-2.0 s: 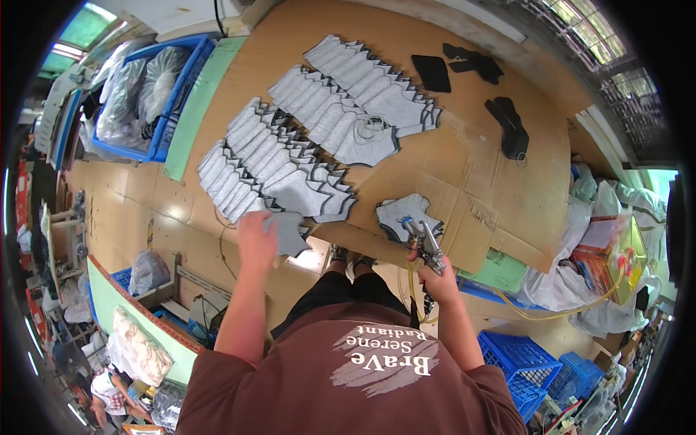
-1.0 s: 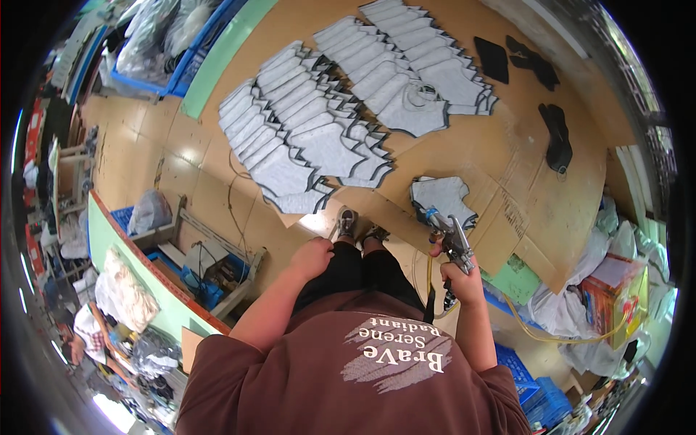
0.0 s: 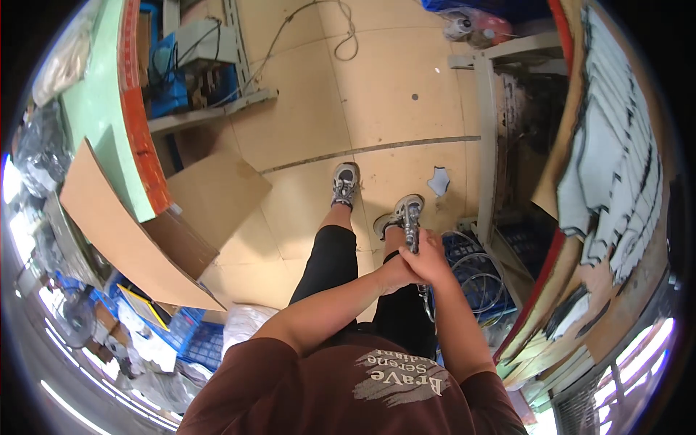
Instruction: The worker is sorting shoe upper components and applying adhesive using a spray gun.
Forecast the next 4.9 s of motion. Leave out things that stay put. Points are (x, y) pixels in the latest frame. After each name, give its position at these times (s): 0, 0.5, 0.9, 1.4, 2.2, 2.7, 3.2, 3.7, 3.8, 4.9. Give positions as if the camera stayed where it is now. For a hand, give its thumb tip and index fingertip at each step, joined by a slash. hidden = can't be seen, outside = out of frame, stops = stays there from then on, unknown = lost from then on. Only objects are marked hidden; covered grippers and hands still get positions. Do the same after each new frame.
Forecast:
metal adhesive spray gun: (412, 226) (395, 237) (376, 222) (374, 216) (398, 215) (482, 281) (471, 362) (527, 381) (529, 371) (534, 350)
grey black-edged shoe upper piece: (438, 182) (438, 182) (440, 186) (431, 194) (415, 194) (499, 268) (496, 356) (586, 263) (599, 232) (617, 236)
left hand: (430, 278)/(435, 259) (413, 250)/(413, 240) (397, 242)/(397, 238) (398, 233)/(398, 235) (428, 263)/(420, 240) (450, 320)/(441, 296) (477, 292)/(481, 288) (573, 199)/(569, 202) (586, 169)/(582, 172) (594, 187)/(594, 180)
right hand: (405, 249)/(418, 234) (444, 193)/(447, 192) (437, 188)/(448, 183) (433, 186)/(441, 184) (426, 216)/(423, 209) (480, 309)/(476, 279) (470, 401)/(471, 345) (510, 415)/(514, 369) (501, 401)/(515, 360) (517, 359)/(524, 345)

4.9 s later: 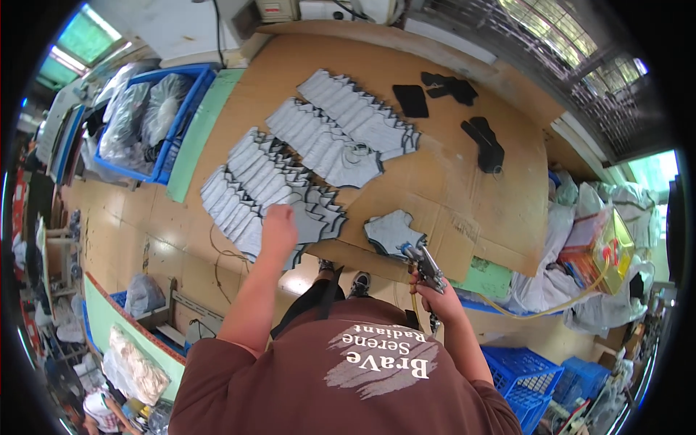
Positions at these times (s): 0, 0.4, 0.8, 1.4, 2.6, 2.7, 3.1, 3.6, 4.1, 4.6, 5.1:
metal adhesive spray gun: (426, 266) (416, 257) (402, 255) (398, 256) (418, 252) (415, 252) (413, 253) (409, 257) (402, 255) (413, 253) (410, 254)
grey black-edged shoe upper piece: (393, 232) (393, 231) (395, 231) (395, 232) (273, 197) (237, 197) (218, 198) (222, 193) stops
left hand: (293, 218)/(293, 213) (370, 237)/(363, 231) (364, 229)/(363, 227) (362, 228)/(363, 225) (241, 207)/(243, 204) (214, 206)/(216, 203) (196, 202)/(195, 199) (363, 228)/(362, 215) (371, 236)/(371, 222) stops
right hand: (415, 290)/(413, 277) (411, 282)/(406, 270) (397, 273)/(396, 267) (394, 273)/(394, 268) (410, 272)/(407, 261) (408, 272)/(404, 263) (410, 278)/(404, 265) (404, 276)/(400, 267) (399, 274)/(396, 267) (408, 273)/(404, 265) (406, 273)/(403, 266)

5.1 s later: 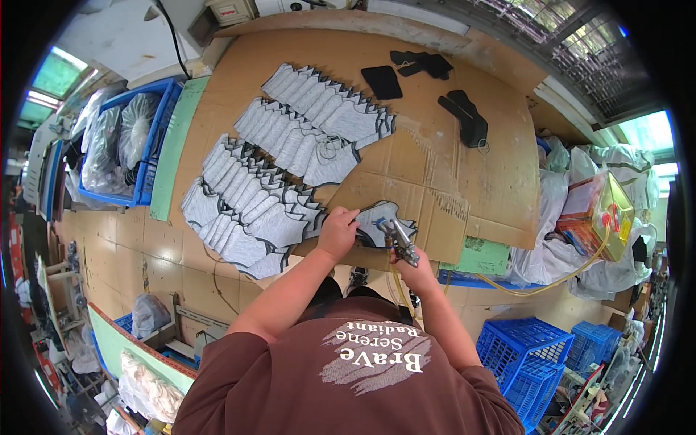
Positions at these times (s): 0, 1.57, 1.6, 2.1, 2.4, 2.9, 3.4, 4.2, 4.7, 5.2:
metal adhesive spray gun: (399, 241) (393, 242) (392, 243) (409, 235) (415, 234) (401, 240) (388, 246) (410, 233) (399, 240) (391, 242)
grey black-edged shoe upper piece: (380, 222) (202, 216) (202, 216) (202, 216) (202, 216) hidden hidden hidden hidden hidden
grey black-edged shoe upper piece: hidden (380, 219) (381, 219) (376, 223) (372, 223) (213, 222) (211, 222) (211, 222) hidden hidden
grey black-edged shoe upper piece: hidden hidden hidden hidden hidden (375, 221) (379, 221) (370, 223) (220, 229) (215, 231)
left hand: (357, 226)/(357, 213) (356, 230)/(352, 212) (357, 231)/(353, 213) (357, 230)/(355, 213) (347, 223)/(346, 213) (194, 228)/(190, 224) (352, 232)/(348, 222) (348, 227)/(343, 222) (199, 238)/(193, 233) (353, 231)/(349, 217)

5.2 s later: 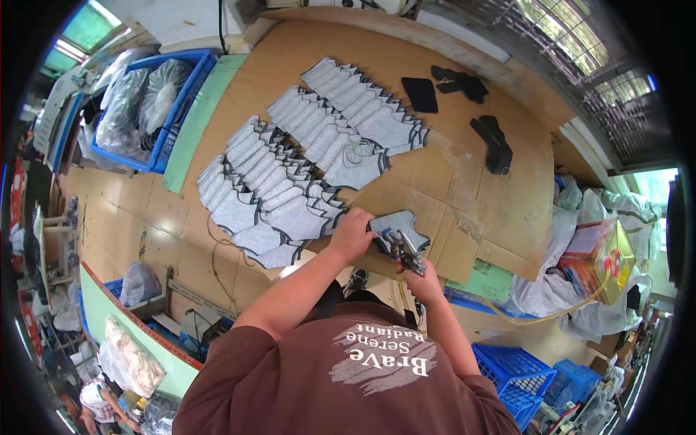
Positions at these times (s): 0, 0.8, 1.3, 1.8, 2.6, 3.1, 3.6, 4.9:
metal adhesive spray gun: (407, 252) (428, 248) (421, 247) (409, 251) (431, 247) (416, 249) (406, 254) (421, 248)
grey black-edged shoe upper piece: (397, 229) (393, 230) (250, 220) (241, 220) (241, 220) hidden hidden hidden
grey black-edged shoe upper piece: hidden hidden (395, 231) (397, 230) (395, 231) (262, 224) (254, 229) hidden
grey black-edged shoe upper piece: hidden hidden hidden hidden hidden (394, 230) (395, 229) (287, 231)
left hand: (371, 236)/(369, 221) (370, 228)/(365, 221) (228, 227)/(226, 222) (369, 234)/(368, 215) (375, 231)/(373, 218) (239, 231)/(235, 225) (367, 233)/(365, 219) (259, 238)/(259, 233)
right hand: (404, 273)/(399, 265) (420, 269)/(416, 258) (415, 268)/(409, 259) (406, 271)/(402, 264) (422, 267)/(418, 258) (412, 270)/(405, 259) (401, 273)/(398, 267) (417, 272)/(411, 257)

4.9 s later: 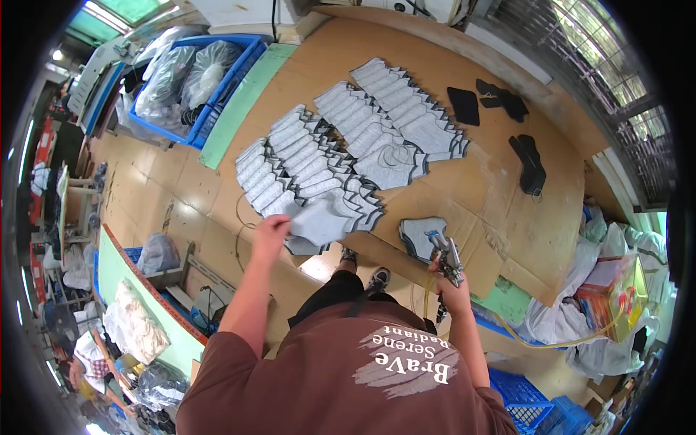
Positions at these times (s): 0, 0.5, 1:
grey black-edged shoe upper piece: (319, 222) (286, 222) (286, 222)
left hand: (289, 224)/(290, 220) (391, 233)/(391, 219) (401, 236)/(404, 221)

